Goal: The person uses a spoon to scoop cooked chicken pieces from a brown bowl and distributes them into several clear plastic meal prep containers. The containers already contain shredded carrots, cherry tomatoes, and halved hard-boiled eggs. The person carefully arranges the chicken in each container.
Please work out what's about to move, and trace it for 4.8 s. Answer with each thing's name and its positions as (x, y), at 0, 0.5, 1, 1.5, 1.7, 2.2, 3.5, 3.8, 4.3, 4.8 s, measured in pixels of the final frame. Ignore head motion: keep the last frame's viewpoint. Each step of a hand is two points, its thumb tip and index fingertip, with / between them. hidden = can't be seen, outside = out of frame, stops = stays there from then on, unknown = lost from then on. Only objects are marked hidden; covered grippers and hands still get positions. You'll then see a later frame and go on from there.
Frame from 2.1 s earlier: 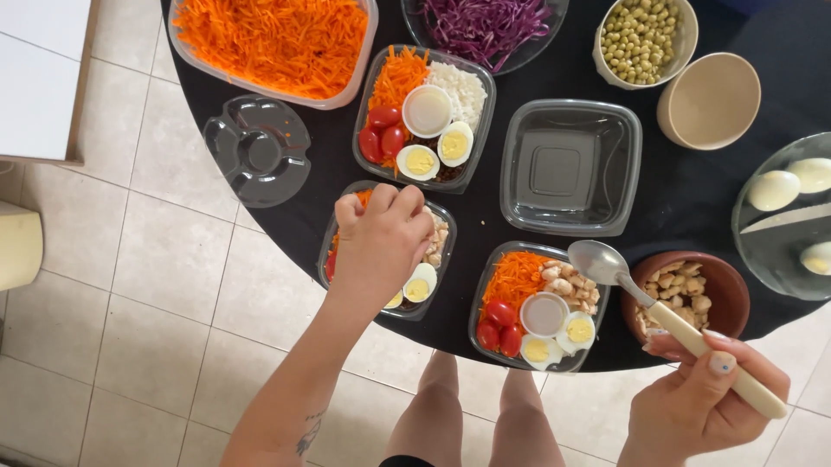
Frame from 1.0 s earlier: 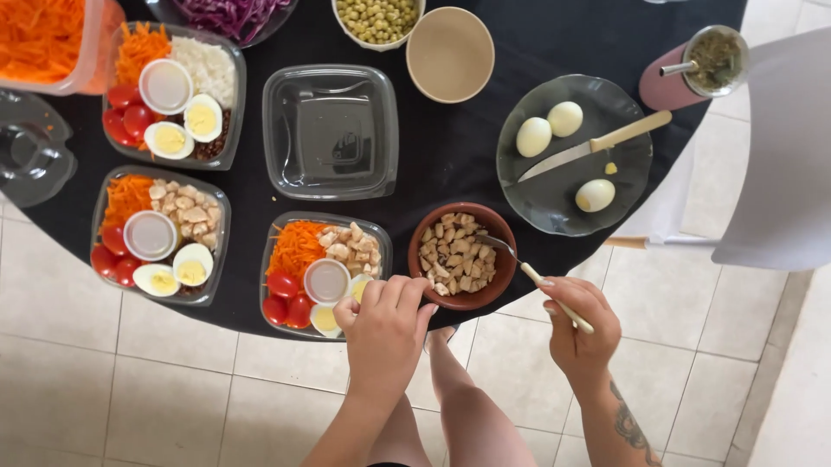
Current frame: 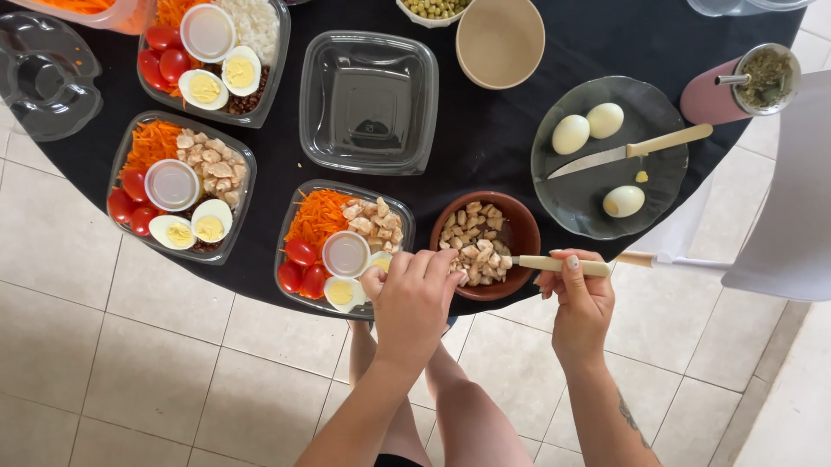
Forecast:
metal spoon with cream handle: (539, 263) (570, 259) (537, 190) (308, 17) outside (251, 6) (540, 275) (538, 279) (570, 275) (472, 115)
spoonful of chicken pieces: (490, 258) (511, 247) (475, 183) (281, 37) outside (243, 4) (250, 12) stops
spoonful of chicken pieces: hidden hidden hidden hidden hidden hidden hidden (483, 266) (512, 254) (402, 100)
left hand: (462, 269)/(451, 253) (499, 284)/(481, 233) (432, 245)/(382, 173) (150, 72)/(95, 2) outside outside (454, 284)/(449, 232) (455, 280)/(452, 242) (465, 269)/(465, 232) (286, 167)/(278, 133)
right hand: (576, 258)/(555, 254) (612, 257)/(590, 249) (594, 178)/(571, 183) outside/(334, 5) outside (243, 22)/(251, 15) (565, 277)/(547, 271) (568, 279)/(550, 272) (611, 281)/(594, 278) (518, 107)/(503, 109)

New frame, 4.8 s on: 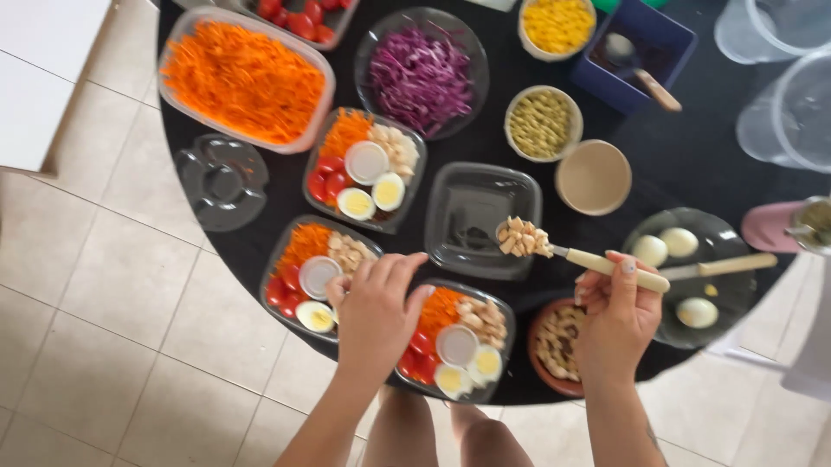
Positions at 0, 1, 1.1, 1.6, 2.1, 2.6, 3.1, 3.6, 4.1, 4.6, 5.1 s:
metal spoon with cream handle: (586, 259) (420, 151) (422, 156) (427, 171) (433, 178) (438, 170) (683, 322) (639, 385) (620, 381) (618, 384) (636, 385)
spoonful of chicken pieces: (523, 239) (384, 127) (385, 131) hidden hidden hidden hidden hidden hidden hidden hidden
left hand: (425, 286)/(423, 259) (367, 126)/(374, 100) (368, 128)/(374, 109) (387, 136)/(384, 131) (384, 138)/(385, 132) (370, 119)/(380, 117) (394, 182)/(399, 169) (526, 378)/(535, 363) (529, 385)/(535, 368) (544, 375)/(541, 358) (572, 377)/(574, 345)
right hand: (630, 263)/(612, 258) (435, 167)/(432, 159) (432, 177)/(432, 169) (434, 197)/(436, 188) (441, 197)/(442, 193) (451, 190)/(457, 186) (750, 351)/(736, 346) (663, 408)/(654, 397) (635, 395)/(627, 385) (648, 388)/(633, 378) (683, 397)/(663, 384)

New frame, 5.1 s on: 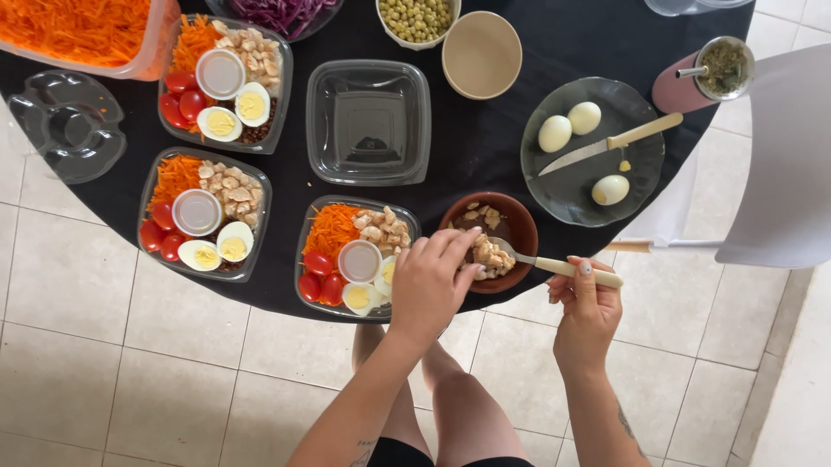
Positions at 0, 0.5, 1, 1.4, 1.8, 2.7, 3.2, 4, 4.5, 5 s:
metal spoon with cream handle: (545, 263) (562, 265) (544, 214) (380, 87) (273, 18) (300, 35) (327, 46) (435, 67) (428, 65) (303, 42)
empty clear square plastic container: (369, 122) (369, 122) (369, 122) (369, 122) (369, 122) (369, 122) (369, 122) (369, 122) (369, 122) (386, 124)
spoonful of chicken pieces: (491, 253) (509, 251) (480, 198) (320, 77) (219, 8) hidden hidden hidden hidden hidden
left hand: (480, 267)/(477, 233) (463, 256)/(472, 233) (329, 212)/(339, 185) (150, 121)/(147, 85) (181, 4)/outside (225, 30)/(223, 17) (222, 55)/(233, 55) (320, 60)/(331, 61) (205, 3)/outside (201, 24)/(206, 10)
right hand: (589, 264)/(570, 257) (602, 266)/(587, 264) (594, 211)/(574, 213) (416, 77)/(408, 76) (296, 18)/(292, 13) (328, 36)/(326, 31) (356, 47)/(354, 43) (472, 74)/(465, 76) (465, 69)/(459, 71) (329, 42)/(328, 42)

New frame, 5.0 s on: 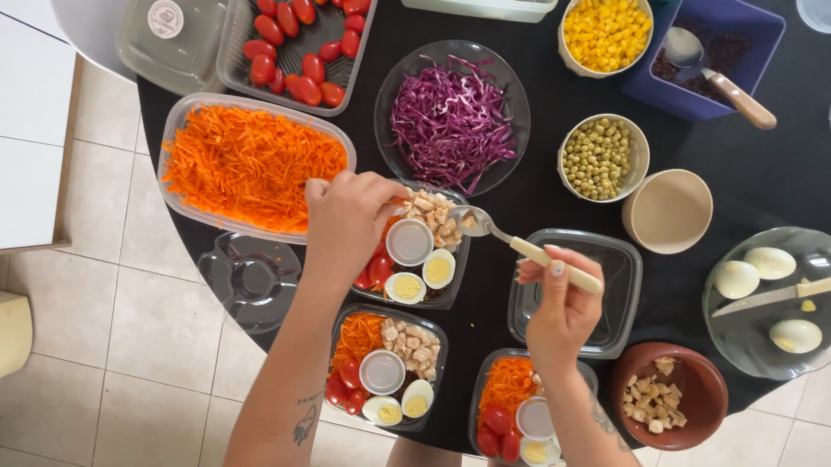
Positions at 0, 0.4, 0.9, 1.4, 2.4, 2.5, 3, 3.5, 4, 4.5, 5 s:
metal spoon with cream handle: (525, 248) (532, 248) (672, 319) (796, 455) (744, 432) (744, 430) (734, 431) (664, 433) (673, 424) (674, 411) (647, 422)
spoonful of chicken pieces: hidden hidden hidden hidden (680, 429) (677, 428) (659, 417) (597, 415) (597, 416) hidden hidden
left hand: (398, 207)/(405, 196) (440, 233)/(443, 223) (390, 226)/(384, 218) (609, 466)/(618, 461) (665, 455)/(657, 439) (664, 448)/(656, 440) outside (584, 421)/(579, 409) (583, 417)/(574, 400) (580, 412)/(583, 403) (553, 400)/(555, 391)
right hand: (561, 258)/(551, 249) (576, 259)/(565, 247) (741, 343)/(714, 328) outside (787, 430)/(754, 423) (788, 427)/(756, 420) (793, 436)/(761, 425) (715, 448)/(691, 427) (735, 443)/(708, 423) (737, 430)/(711, 410) (700, 438)/(677, 416)

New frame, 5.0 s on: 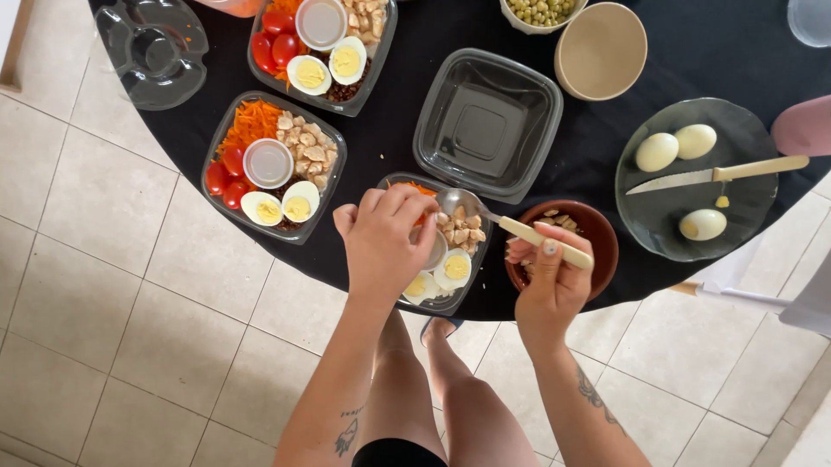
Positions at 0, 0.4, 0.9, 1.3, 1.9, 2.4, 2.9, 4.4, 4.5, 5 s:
metal spoon with cream handle: (513, 227) (512, 224) (530, 224) (532, 243) (542, 270) (526, 281) (674, 280) (627, 262) (619, 262) (652, 270)
left hand: (431, 212)/(435, 202) (426, 215)/(427, 205) (444, 217)/(451, 212) (447, 215)/(458, 206) (444, 231)/(454, 230) (477, 239)/(475, 238) (489, 256)/(496, 238) (535, 294)/(528, 276) (539, 294)/(527, 280) (542, 288)/(545, 263)
right hand: (559, 239)/(544, 224) (555, 245)/(539, 228) (576, 248)/(563, 228) (569, 259)/(555, 246) (575, 293)/(569, 283) (541, 305)/(543, 296) (732, 302)/(702, 288) (663, 254)/(638, 255) (658, 250)/(629, 253) (711, 261)/(680, 258)

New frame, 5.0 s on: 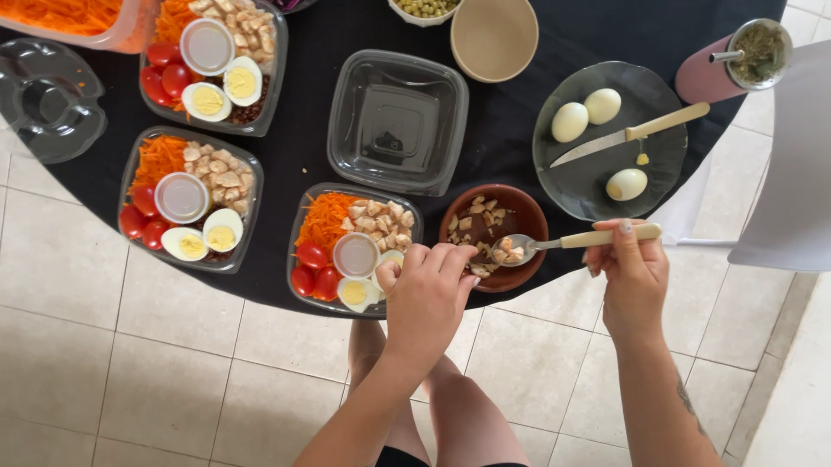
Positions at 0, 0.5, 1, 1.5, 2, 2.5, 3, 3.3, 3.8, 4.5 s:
metal spoon with cream handle: (576, 240) (420, 189) (223, 167) (220, 159) (238, 165) (251, 167) (240, 171) stops
spoonful of chicken pieces: (506, 252) (348, 203) (172, 164) hidden hidden hidden hidden hidden hidden hidden
left hand: (474, 276)/(472, 251) (297, 294)/(291, 280) (176, 189)/(166, 163) (184, 172)/(183, 156) (164, 167)/(166, 151) (155, 142)/(161, 127) (176, 154)/(172, 158) (179, 157)/(185, 151) (186, 170)/(189, 176) (210, 169)/(214, 164)
right hand: (626, 222)/(599, 224) (460, 166)/(444, 175) (236, 160)/(246, 159) (232, 163)/(243, 162) (248, 174)/(264, 174) (266, 179)/(277, 176) (251, 189)/(266, 180) (254, 191)/(271, 181) (255, 191)/(269, 181) (255, 180)/(254, 171)

